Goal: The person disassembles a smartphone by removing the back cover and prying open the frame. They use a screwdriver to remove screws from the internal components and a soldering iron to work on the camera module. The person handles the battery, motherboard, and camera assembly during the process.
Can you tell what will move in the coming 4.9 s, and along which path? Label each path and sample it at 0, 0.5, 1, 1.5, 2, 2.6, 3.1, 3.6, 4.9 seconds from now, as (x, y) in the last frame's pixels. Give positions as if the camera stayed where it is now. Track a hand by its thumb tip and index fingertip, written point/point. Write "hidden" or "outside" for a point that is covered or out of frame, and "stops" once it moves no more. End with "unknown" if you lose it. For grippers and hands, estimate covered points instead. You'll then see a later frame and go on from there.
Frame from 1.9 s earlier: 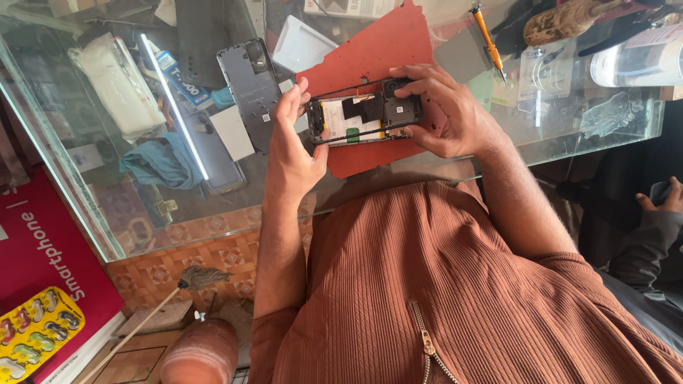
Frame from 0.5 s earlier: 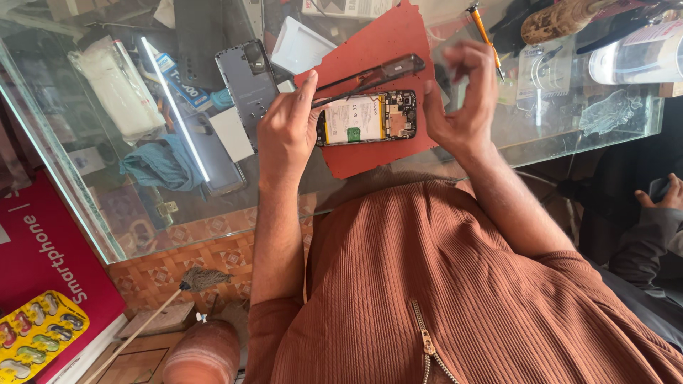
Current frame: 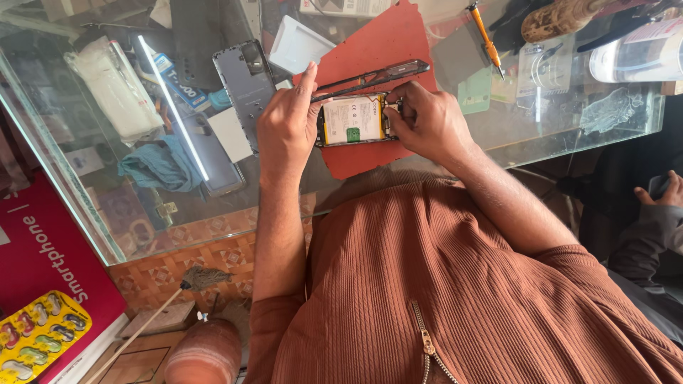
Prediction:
black phone midframe: (367, 81) (366, 80) (365, 78) (366, 54) (396, 75) (401, 146) (414, 155) (415, 150) (413, 159)
left hand: (326, 96)/(311, 61) (324, 96)/(311, 62) (325, 93)/(311, 61) (321, 102)/(322, 83) (380, 184)/(371, 116) (368, 171)/(345, 79) (417, 214)/(378, 102) (438, 199)/(398, 105) (358, 202)/(330, 101)
right hand: (390, 112)/(397, 100) (393, 106)/(397, 99) (397, 106)/(398, 98) (438, 82)/(434, 68) (427, 91)/(419, 87) (429, 119)/(414, 109) (415, 125)/(418, 114) (416, 119)/(419, 113) (508, 227)/(455, 122)

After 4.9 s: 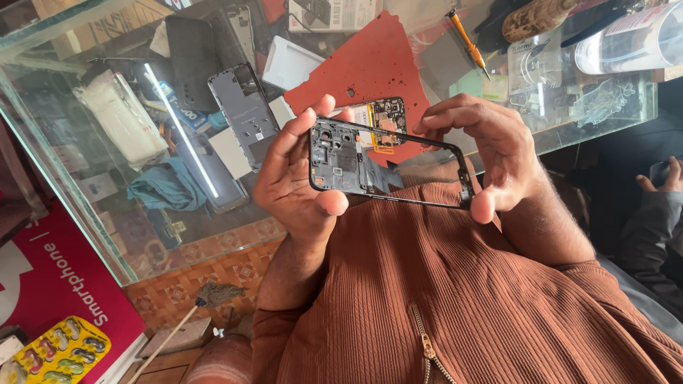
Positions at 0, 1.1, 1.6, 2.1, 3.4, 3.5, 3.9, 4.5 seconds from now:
opened smartphone body with battery: (366, 124) (366, 124) (359, 128) (358, 143) (405, 237) (406, 244) (400, 229) (404, 207)
black phone midframe: (391, 163) (378, 164) (332, 106) (295, 75) (470, 94) (498, 106) (593, 132) (629, 173)
left hand: (338, 209)/(307, 113) (357, 119)/(344, 85) (261, 58)/(280, 41) (198, 28)/(243, 5) (424, 71)/(414, 53) (456, 85)/(447, 64) (558, 138)/(527, 117) (601, 168)/(571, 114)
right hand: (488, 224)/(433, 123) (385, 139)/(377, 144) (392, 153)/(395, 91) (384, 155)/(398, 130) (436, 216)/(448, 209) (437, 224)/(450, 215) (433, 218)/(451, 197) (438, 197)/(462, 170)

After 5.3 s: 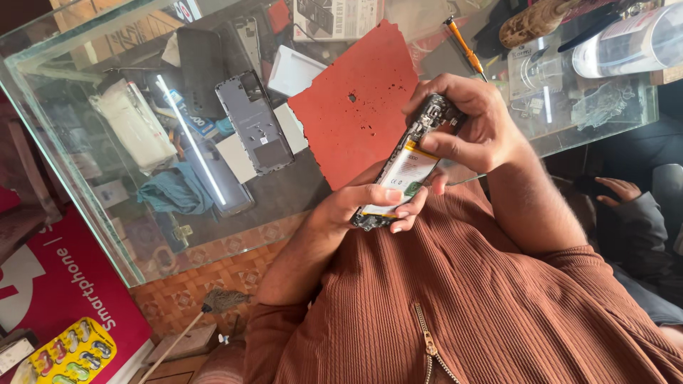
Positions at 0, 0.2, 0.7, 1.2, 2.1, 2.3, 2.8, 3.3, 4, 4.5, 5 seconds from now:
opened smartphone body with battery: (408, 166) (409, 164) (417, 139) (418, 137) (415, 130) (412, 109) (392, 96) (396, 96) (387, 89) (381, 92) (364, 87)
left hand: (395, 192)/(438, 172) (390, 192)/(438, 173) (425, 192)/(414, 118) (434, 184)/(405, 109) (396, 160)/(441, 120) (426, 152)/(408, 87) (411, 132)/(369, 69) (415, 131)/(373, 70) (399, 129)/(359, 60) (389, 135)/(354, 61) (402, 132)/(334, 65)
right hand: (427, 143)/(417, 112) (444, 136)/(423, 95) (433, 169)/(445, 78) (428, 166)/(452, 74) (435, 129)/(462, 62) (437, 126)/(460, 87) (418, 116)/(415, 123) (422, 113)/(421, 122) (407, 109)/(408, 116) (398, 113)/(404, 117) (391, 126)/(388, 113)

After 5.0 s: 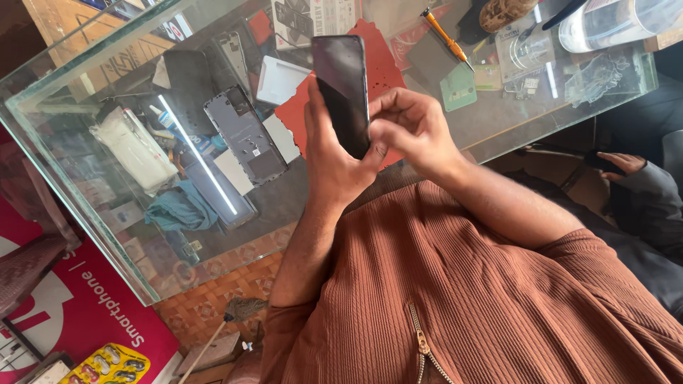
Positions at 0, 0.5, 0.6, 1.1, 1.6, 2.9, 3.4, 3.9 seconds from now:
opened smartphone body with battery: (343, 95) (354, 107) (347, 119) (356, 135) (357, 131) (357, 133) (358, 136) (360, 148)
left hand: (386, 136)/(309, 77) (334, 116)/(324, 77) (342, 105)/(327, 70) (357, 95)/(342, 101) (357, 90)/(346, 98) (366, 98)/(340, 106) (362, 101)/(339, 108) (356, 117)/(338, 116)
right hand: (374, 130)/(371, 118) (379, 128)/(385, 117) (374, 139)/(378, 127) (382, 126)/(384, 133) (382, 122)/(388, 132) (382, 127)/(390, 137) (381, 132)/(389, 139) (389, 143)/(393, 154)

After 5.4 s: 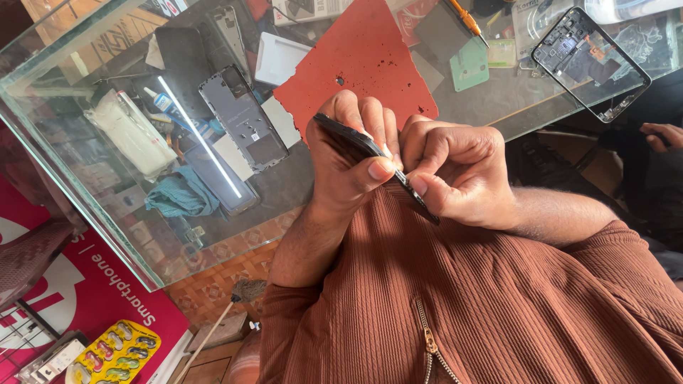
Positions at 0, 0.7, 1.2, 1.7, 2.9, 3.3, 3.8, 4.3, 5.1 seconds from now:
opened smartphone body with battery: (378, 166) (378, 165) (375, 162) (363, 148) (348, 88) (336, 96) (332, 97) (339, 100) (350, 92)
left hand: (389, 168)/(359, 139) (386, 158)/(355, 134) (383, 152)/(351, 131) (363, 119)/(337, 118) (325, 138)/(293, 106) (272, 70)/(307, 22) (268, 60)/(318, 36) (276, 70)/(314, 64) (336, 68)/(323, 39)
right hand: (412, 180)/(431, 186) (413, 170)/(430, 178) (408, 166)/(427, 174) (391, 142)/(404, 151) (371, 100)/(375, 82) (356, 137)/(350, 116) (353, 125)/(350, 108) (362, 127)/(354, 108) (371, 84)/(369, 85)

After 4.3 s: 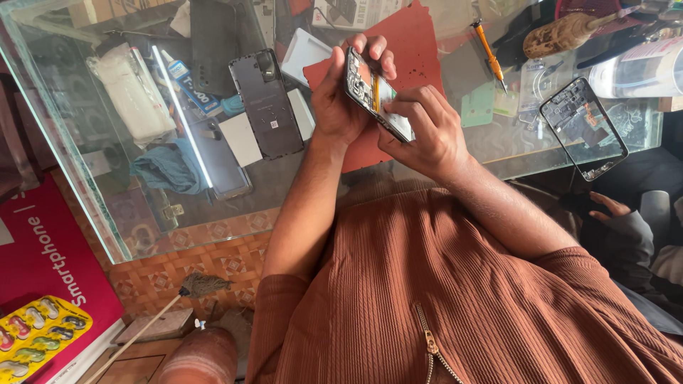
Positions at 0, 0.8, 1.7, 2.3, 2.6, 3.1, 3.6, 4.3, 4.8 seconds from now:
opened smartphone body with battery: (377, 94) (385, 91) (386, 90) (387, 89) (388, 87) (387, 87) (386, 85) (386, 70) (452, 34)
left hand: (327, 48)/(363, 54) (380, 64)/(370, 36) (390, 57)/(377, 57) (392, 54)/(380, 54) (393, 54)/(381, 56) (395, 53)/(383, 58) (392, 54)/(380, 49) (328, 91)/(330, 81) (383, 121)/(377, 111)
right hand: (388, 126)/(390, 105) (406, 89)/(404, 90) (406, 79)/(414, 91) (408, 80)/(413, 90) (409, 80)/(413, 92) (409, 78)/(417, 90) (415, 85)/(406, 81) (400, 100)/(394, 73) (463, 56)/(466, 31)

